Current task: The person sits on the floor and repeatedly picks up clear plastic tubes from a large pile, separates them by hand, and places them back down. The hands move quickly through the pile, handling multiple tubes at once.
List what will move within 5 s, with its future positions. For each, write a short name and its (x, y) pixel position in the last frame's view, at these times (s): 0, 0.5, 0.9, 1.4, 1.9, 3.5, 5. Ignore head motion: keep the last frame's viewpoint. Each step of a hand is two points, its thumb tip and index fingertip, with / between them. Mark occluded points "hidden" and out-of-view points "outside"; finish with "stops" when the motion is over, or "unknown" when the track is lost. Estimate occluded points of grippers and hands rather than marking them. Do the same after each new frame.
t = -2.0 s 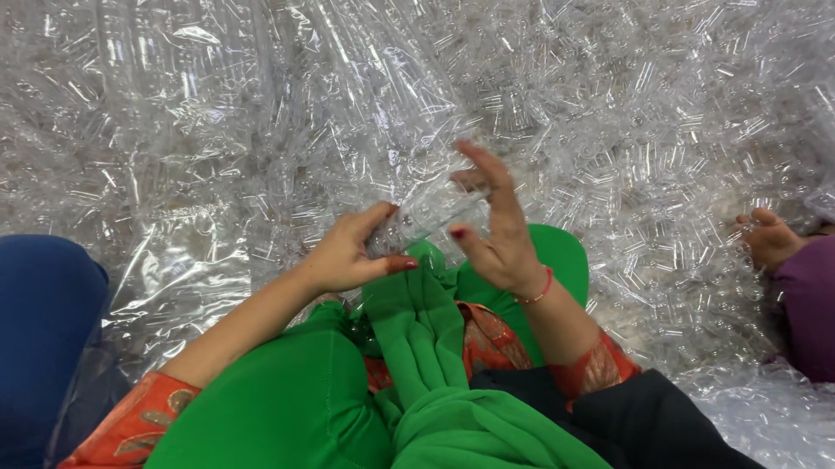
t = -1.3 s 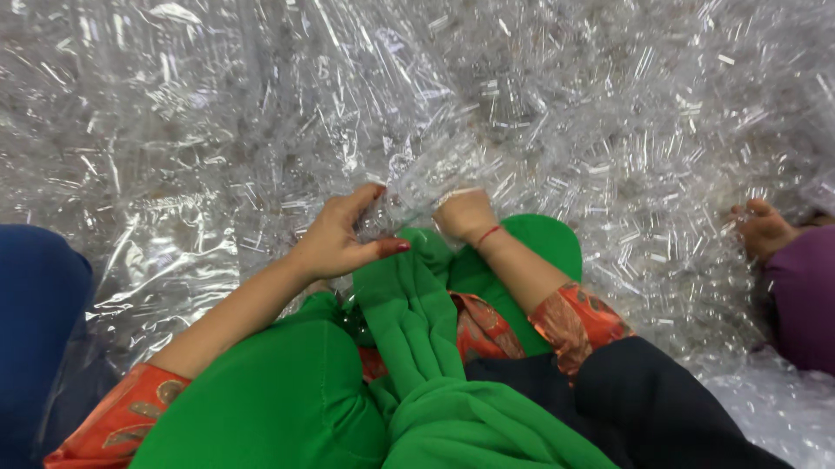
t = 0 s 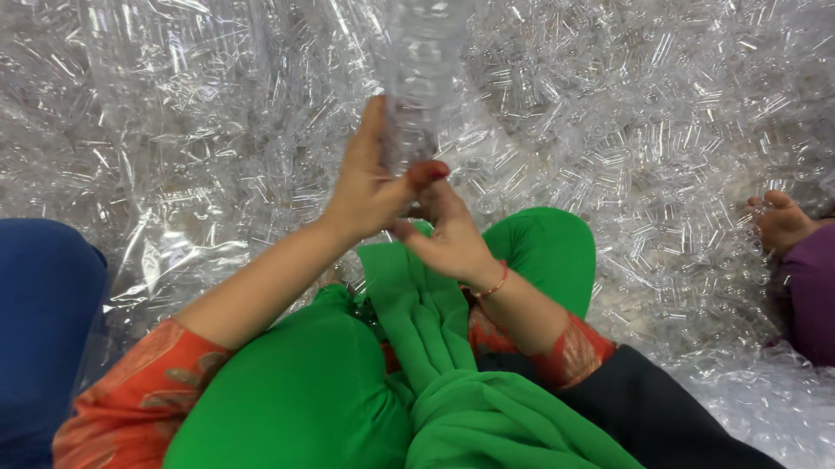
bundle of clear plastic tubes: (423, 72) (538, 189) (477, 173) (341, 49) hidden hidden hidden
clear plastic bag filled with tubes: (359, 59) (359, 59) (433, 44) outside (378, 20) (584, 212) hidden
left hand: (438, 173)/(413, 115) (438, 217)/(426, 182) (402, 160)/(436, 114) (384, 157)/(410, 107) (386, 174)/(392, 161) (430, 76)/(444, 64) unknown
right hand: (402, 220)/(409, 172) (586, 225)/(592, 185) (519, 226)/(530, 192) (352, 122)/(353, 53) (361, 118)/(358, 59) unknown

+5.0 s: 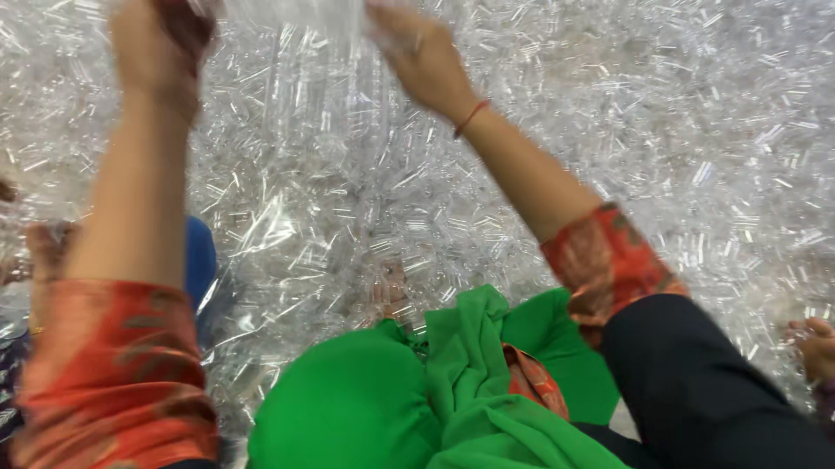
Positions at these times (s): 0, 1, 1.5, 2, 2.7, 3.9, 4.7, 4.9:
clear plastic bag: (267, 241) (267, 241) (442, 230) (471, 227) (539, 153) (482, 249) (463, 259) (452, 250)

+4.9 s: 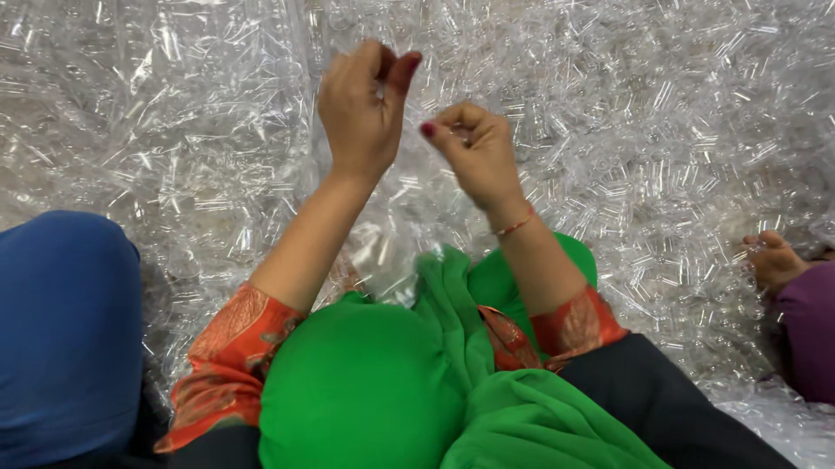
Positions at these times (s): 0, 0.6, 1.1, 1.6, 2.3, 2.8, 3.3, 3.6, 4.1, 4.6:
clear plastic bag: (404, 208) (445, 175) (518, 167) (479, 76) (441, 88) (490, 155) (324, 268) (369, 273) (388, 284) (388, 284)
left hand: (414, 52)/(385, 75) (464, 151)/(455, 115) (453, 152)/(461, 111) (392, 114)/(404, 49) (484, 216)/(522, 155) (476, 201)/(483, 168) (241, 261)/(263, 245) (299, 242)/(278, 231) (401, 157)/(390, 131) (378, 156)/(389, 142)
right hand: (435, 127)/(438, 135) (475, 132)/(484, 135) (427, 184)/(418, 178) (483, 123)/(487, 100) (384, 99)/(394, 47) (375, 112)/(410, 25) (407, 319)/(373, 286) (447, 256)/(442, 260) (405, 171)/(400, 138) (405, 119)/(406, 70)

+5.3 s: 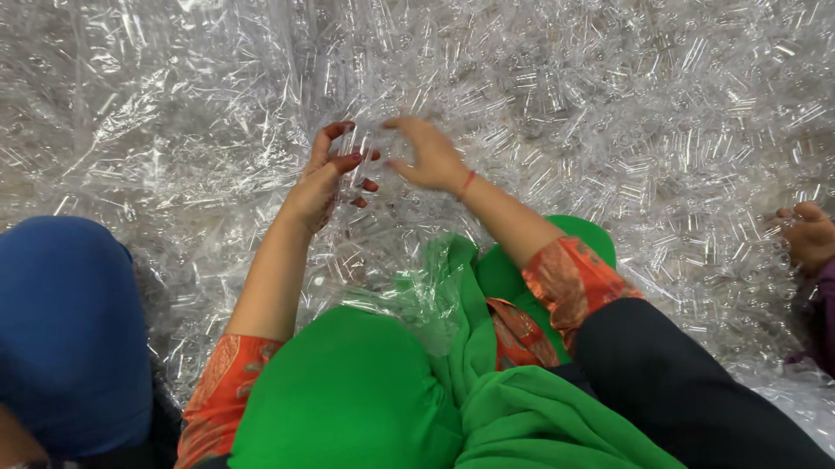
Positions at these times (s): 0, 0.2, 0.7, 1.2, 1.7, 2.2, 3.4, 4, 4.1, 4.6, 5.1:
bundle of clear plastic tubes: (352, 163) (357, 162) (416, 183) (379, 161) (416, 169) (392, 159) (409, 149) (417, 155) (422, 154) (425, 160) (431, 153)
left hand: (358, 155)/(351, 122) (363, 152)/(357, 117) (425, 197)/(416, 129) (387, 167)/(378, 118) (424, 207)/(407, 145) (414, 193)/(385, 142) (416, 201)/(388, 152) (412, 205)/(387, 149) (412, 207)/(392, 152) stops
right hand: (390, 158)/(385, 124) (388, 166)/(382, 125) (463, 142)/(436, 156) (409, 198)/(409, 171) (456, 173)/(428, 142) (464, 124)/(455, 117) (460, 193)/(461, 161) (513, 120)/(518, 110) (508, 123)/(511, 118) (469, 147)/(491, 100) (477, 139)/(499, 74)

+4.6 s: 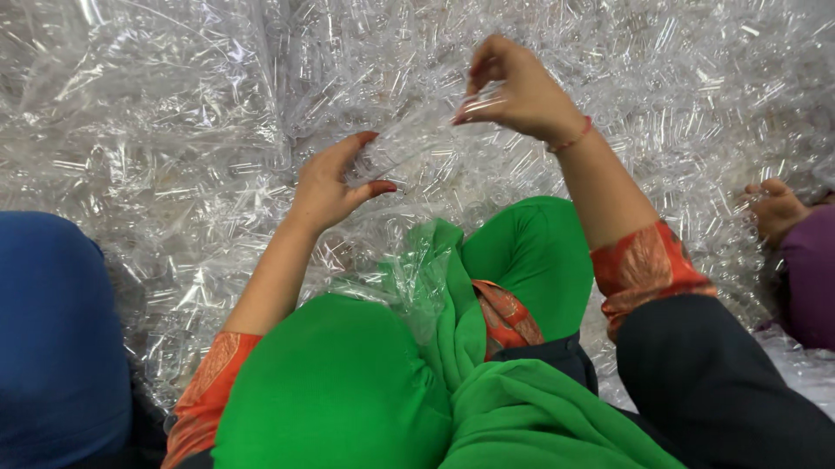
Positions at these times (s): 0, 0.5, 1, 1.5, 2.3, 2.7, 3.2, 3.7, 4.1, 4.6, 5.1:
clear plastic bag: (389, 270) (389, 270) (389, 270) (389, 270) (363, 212) (419, 150) (490, 71) (483, 86) (469, 103) (369, 49) (346, 22)
bundle of clear plastic tubes: (408, 137) (414, 129) (435, 116) (386, 43) (546, 74) (578, 71) (562, 142) (562, 159) (638, 20) (528, 91) (450, 121)
left hand: (396, 192)/(375, 137) (401, 191)/(379, 134) (404, 185)/(381, 125) (405, 131)/(377, 69) (362, 149)/(327, 131) unknown
right hand: (453, 122)/(473, 74) (460, 113)/(481, 45) (477, 17)/outside (407, 171)/(422, 95) (480, 168)/(496, 132) (487, 165)/(504, 133) (472, 223)/(486, 180) (442, 222)/(454, 178) (495, 139)/(527, 110) (446, 169)/(467, 132) (420, 184)/(427, 157)

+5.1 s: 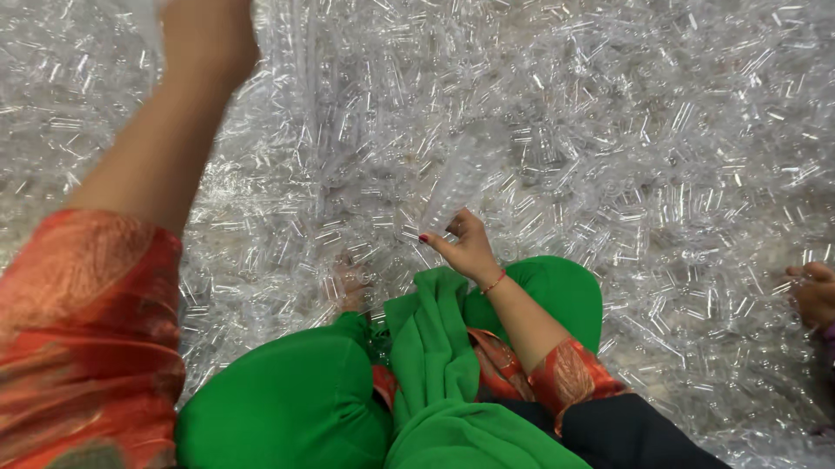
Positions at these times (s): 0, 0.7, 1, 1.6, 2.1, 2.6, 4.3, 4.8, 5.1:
clear plastic bag: (361, 97) (324, 58) (359, 75) (390, 96) (423, 124) (416, 128) hidden hidden hidden
bundle of clear plastic tubes: (457, 182) (412, 200) (471, 135) (453, 214) (469, 169) (459, 139) hidden hidden hidden
right hand: (424, 237)/(433, 213) (395, 268)/(394, 238) (407, 253)/(400, 205) (434, 296)/(434, 267) (454, 215)/(440, 210) (451, 207)/(453, 177) (403, 239)/(381, 212) (409, 363)/(396, 344) (387, 384)/(367, 377)

